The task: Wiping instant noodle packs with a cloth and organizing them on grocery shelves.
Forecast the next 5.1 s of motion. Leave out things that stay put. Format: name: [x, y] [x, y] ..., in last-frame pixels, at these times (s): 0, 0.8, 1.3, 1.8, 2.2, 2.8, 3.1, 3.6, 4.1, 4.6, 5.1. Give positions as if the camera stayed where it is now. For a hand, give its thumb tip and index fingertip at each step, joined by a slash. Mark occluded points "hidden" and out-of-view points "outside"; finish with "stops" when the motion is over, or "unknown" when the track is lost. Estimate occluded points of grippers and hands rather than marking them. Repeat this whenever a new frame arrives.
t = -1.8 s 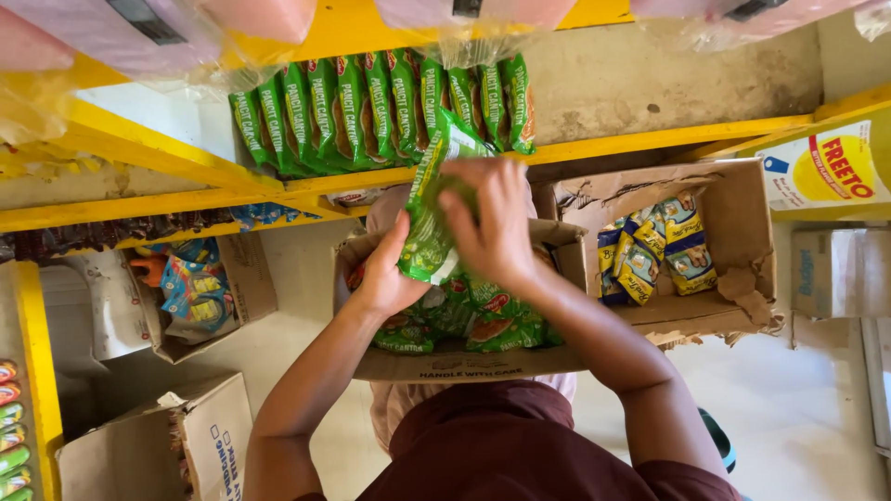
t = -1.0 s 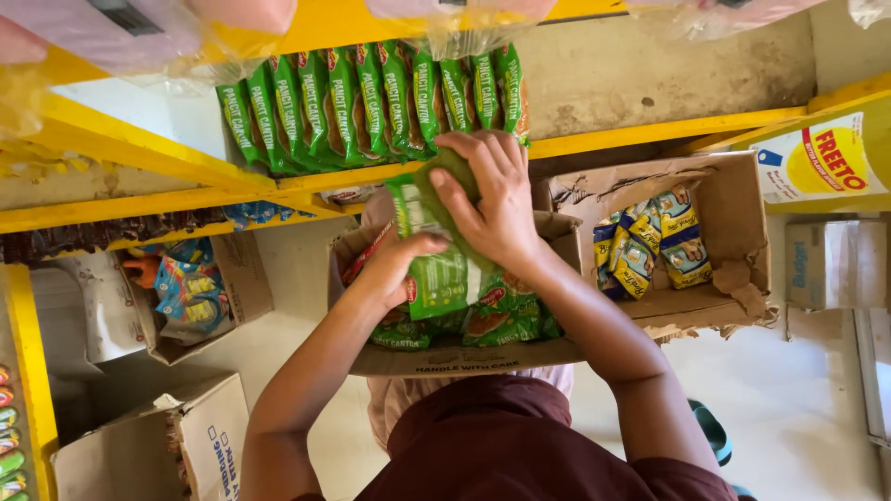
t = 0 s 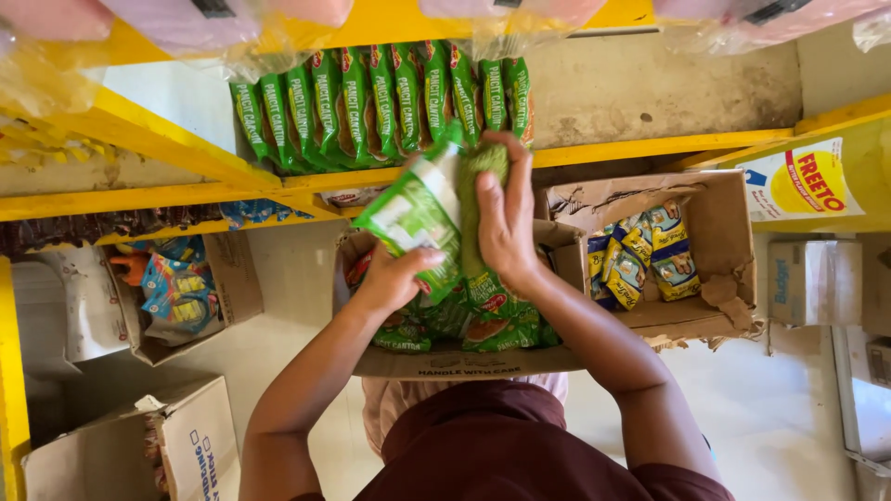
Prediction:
green Pancit Canton noodle pack: [418, 220] [421, 229] [436, 229] [449, 230] [437, 173] [454, 213] [437, 247] [438, 252] stops
olive green cloth: [480, 192] [477, 181] [498, 183] [492, 168] [401, 194] [417, 207] [425, 213] [413, 226] [418, 227] [439, 220] [447, 213]
left hand: [443, 258]/[442, 217] [433, 261]/[422, 212] [446, 250]/[429, 167] [416, 218]/[447, 161] [350, 184]/[430, 180] [360, 204]/[433, 190] [351, 199]/[446, 214] [358, 211]/[426, 183] [356, 236]/[422, 226] [401, 240]/[403, 260] [382, 243]/[419, 250]
right hand: [487, 173]/[486, 129] [460, 185]/[479, 130] [481, 155]/[488, 129] [459, 158]/[466, 118] [382, 232]/[373, 192] [382, 231]/[373, 216] [409, 210]/[398, 194] [389, 230]/[381, 204] [393, 238]/[388, 208] [413, 236]/[411, 196] [419, 227]/[419, 184]

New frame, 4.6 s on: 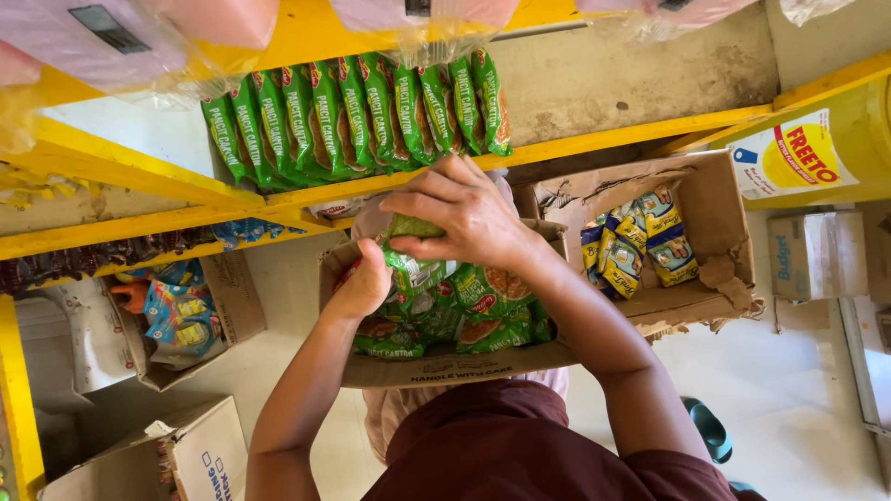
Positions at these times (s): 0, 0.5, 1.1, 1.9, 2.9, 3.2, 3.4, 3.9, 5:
green Pancit Canton noodle pack: [420, 259] [424, 258] [411, 250] [406, 256] [409, 242] [395, 245] [390, 241] [398, 244] [393, 259]
olive green cloth: [412, 225] [420, 218] [441, 196] [413, 217] [468, 188] [406, 196] [410, 210] [424, 191] [433, 208]
left hand: [383, 248]/[388, 268] [364, 252]/[403, 256] [348, 222]/[418, 200] [364, 226]/[409, 218] [345, 193]/[394, 163] [329, 200]/[382, 164] [329, 208]/[380, 161] [335, 217]/[392, 167] [315, 215]/[381, 175]
right hand: [388, 243]/[382, 204] [394, 234]/[390, 192] [411, 210]/[411, 170] [399, 203]/[385, 191] [458, 153]/[455, 122] [377, 210]/[398, 158] [380, 219]/[395, 187] [405, 184]/[406, 166] [436, 175]/[403, 159]

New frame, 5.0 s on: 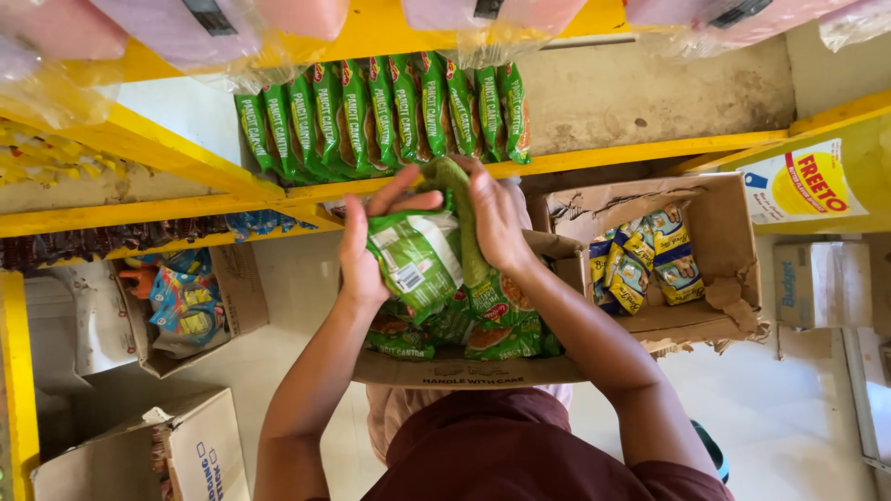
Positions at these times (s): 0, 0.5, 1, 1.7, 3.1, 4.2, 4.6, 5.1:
green Pancit Canton noodle pack: [416, 253] [419, 244] [441, 251] [421, 231] [420, 239] [429, 224] [419, 216] [429, 167]
olive green cloth: [459, 206] [481, 210] [488, 210] [473, 209] [443, 225] [483, 205] [497, 198] [450, 241]
left hand: [344, 203]/[411, 169] [341, 200]/[373, 158] [432, 224]/[425, 194] [386, 207]/[389, 206] [444, 225]/[438, 198] [438, 235]/[424, 198] [428, 237]/[411, 197] [367, 211]/[419, 172]
right hand: [468, 174]/[434, 155] [446, 243]/[445, 161] [467, 251]/[453, 166] [462, 249]/[446, 176] [425, 225]/[425, 200] [491, 177]/[463, 166] [459, 225]/[470, 165] [439, 226]/[430, 233]

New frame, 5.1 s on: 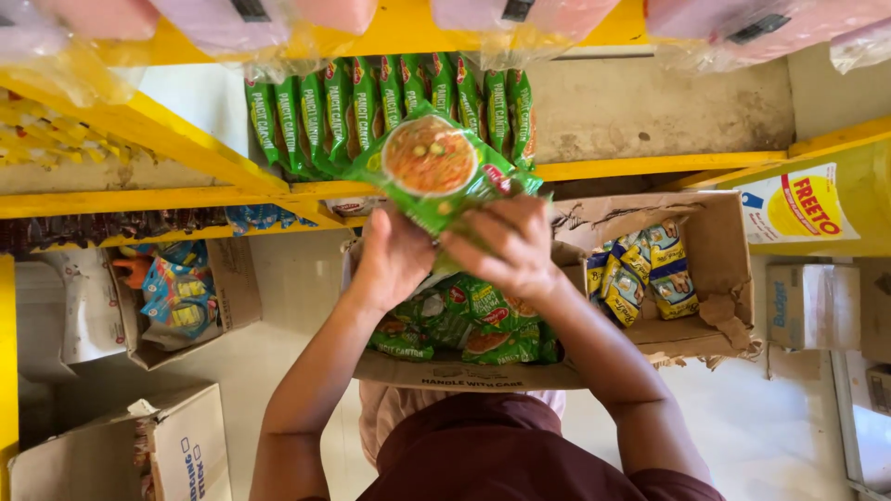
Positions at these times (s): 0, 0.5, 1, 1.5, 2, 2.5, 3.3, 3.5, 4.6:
green Pancit Canton noodle pack: [441, 170] [415, 186] [407, 179] [428, 196] [414, 187] [435, 194] [415, 189] stops
olive green cloth: [459, 244] [497, 189] [411, 203] [474, 164] [430, 190] [471, 169] [447, 168] stops
left hand: [378, 210]/[430, 174] [377, 183]/[421, 166] [377, 195]/[438, 172] [381, 201]/[445, 178] [359, 207]/[440, 176] [441, 262]/[438, 217] [438, 245]/[431, 208] [439, 252]/[431, 213] [433, 256]/[429, 210]
right hand: [448, 228]/[440, 235] [540, 168]/[521, 112] [416, 210]/[399, 163] [482, 156]/[489, 106] [428, 211]/[422, 173] [479, 151]/[472, 116] [451, 189]/[445, 149] [442, 203]/[435, 161] [450, 189]/[439, 146]

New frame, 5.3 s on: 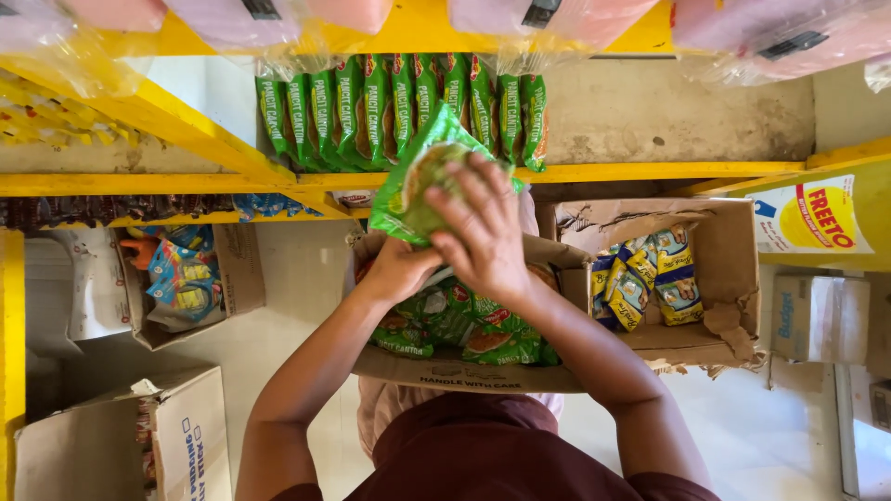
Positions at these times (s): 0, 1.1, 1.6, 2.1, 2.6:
green Pancit Canton noodle pack: [432, 174] [469, 209] [457, 208] [436, 192] [440, 176]
olive green cloth: [436, 188] [524, 160] [442, 188] [474, 153] [458, 206]
left hand: [451, 266]/[460, 226] [449, 278]/[474, 214] [428, 197]/[457, 194] [383, 184]/[435, 171] [375, 180]/[425, 177]
right hand: [432, 239]/[424, 186] [544, 153]/[542, 116] [439, 203]/[440, 158] [493, 161]/[488, 119] [463, 256]/[455, 205]

